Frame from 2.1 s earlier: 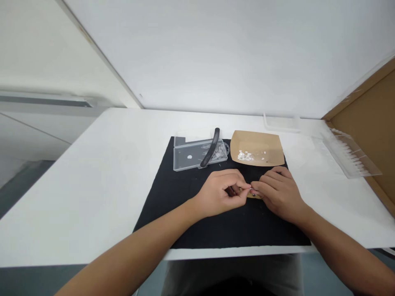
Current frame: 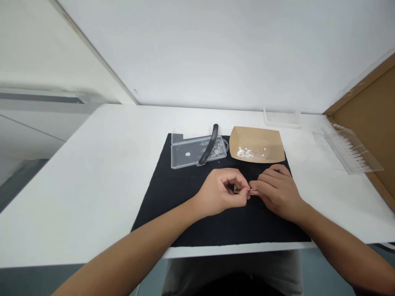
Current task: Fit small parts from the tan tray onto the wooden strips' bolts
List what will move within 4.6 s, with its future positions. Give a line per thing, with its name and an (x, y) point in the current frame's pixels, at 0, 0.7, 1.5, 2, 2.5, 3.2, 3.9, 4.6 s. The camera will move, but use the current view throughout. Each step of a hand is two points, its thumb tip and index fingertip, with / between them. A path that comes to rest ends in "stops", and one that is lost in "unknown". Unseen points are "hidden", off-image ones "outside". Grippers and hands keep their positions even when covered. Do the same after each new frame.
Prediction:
left hand: (248, 195)/(247, 193) (245, 195)/(246, 192) (251, 198)/(250, 190) (254, 198)/(252, 190) (253, 192)/(254, 191) (255, 200)/(252, 192) (255, 190)/(254, 189) (245, 184)/(247, 186)
right hand: (252, 186)/(251, 188) (251, 187)/(250, 189) (253, 188)/(252, 189) (254, 190)/(252, 190) (254, 190)/(253, 191) (260, 183)/(254, 184) (262, 181)/(253, 180) (260, 179)/(251, 179)

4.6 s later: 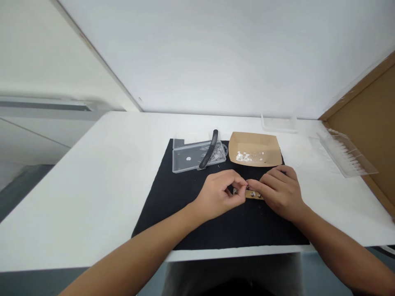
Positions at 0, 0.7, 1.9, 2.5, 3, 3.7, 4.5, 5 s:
small metal bolt with white tip: (249, 187) (247, 187) (250, 187) (251, 183) (249, 184) (247, 189) (244, 193) (243, 194)
left hand: (243, 187)/(245, 190) (240, 188)/(241, 190) (231, 171)/(234, 172) (233, 164)/(241, 164) (250, 191)/(248, 184) (249, 191)/(249, 189) (243, 193)/(243, 194) (244, 195)/(244, 196)
right hand: (258, 183)/(249, 182) (256, 182)/(247, 185) (251, 188)/(245, 186) (252, 184)/(247, 183) (253, 184)/(248, 184) (248, 190)/(247, 186) (247, 200)/(248, 191) (246, 201)/(248, 193)

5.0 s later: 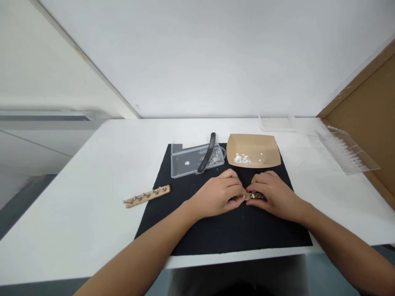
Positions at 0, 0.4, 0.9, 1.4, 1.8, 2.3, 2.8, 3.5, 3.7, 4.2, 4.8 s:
left hand: (244, 197)/(244, 198) (245, 199)/(244, 198) (244, 200)/(245, 198) (244, 202)/(245, 194) (244, 201)/(245, 193) (247, 207)/(245, 191) (248, 198)/(256, 196) (248, 199)/(249, 198) (248, 198)/(249, 198) (247, 195)/(250, 192) (245, 189)/(247, 190)
right hand: (247, 203)/(248, 195) (247, 203)/(248, 195) (247, 204)/(250, 195) (248, 203)/(253, 196) (248, 198)/(254, 197) (252, 191)/(254, 193) (249, 196)/(251, 197) (249, 200)/(251, 201) (248, 205)/(253, 203) (250, 200)/(255, 207) (248, 196)/(253, 201)

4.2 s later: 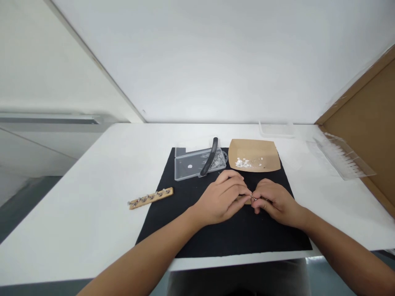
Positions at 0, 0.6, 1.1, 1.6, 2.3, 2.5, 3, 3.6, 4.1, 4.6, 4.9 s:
left hand: (249, 198)/(251, 195) (246, 192)/(248, 193) (247, 192)/(249, 195) (246, 194)/(248, 198) (249, 199)/(249, 198) (250, 200)/(250, 200) (245, 203)/(247, 206) (249, 197)/(250, 198) (249, 196)/(251, 196) stops
right hand: (252, 202)/(256, 210) (249, 199)/(254, 204) (249, 198)/(256, 210) (252, 197)/(255, 211) (253, 200)/(256, 206) (253, 201)/(254, 203) (251, 199)/(251, 200) (252, 199)/(252, 198) (253, 203)/(257, 207) stops

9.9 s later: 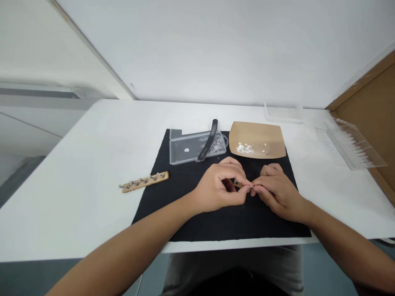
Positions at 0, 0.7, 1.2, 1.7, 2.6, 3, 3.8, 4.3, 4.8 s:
right hand: (254, 188)/(252, 195) (254, 186)/(251, 193) (254, 187)/(251, 194) (254, 187)/(251, 193) (255, 186)/(260, 198) (255, 184)/(259, 197) (254, 183)/(252, 193) (252, 190)/(250, 195) (255, 186)/(251, 191)

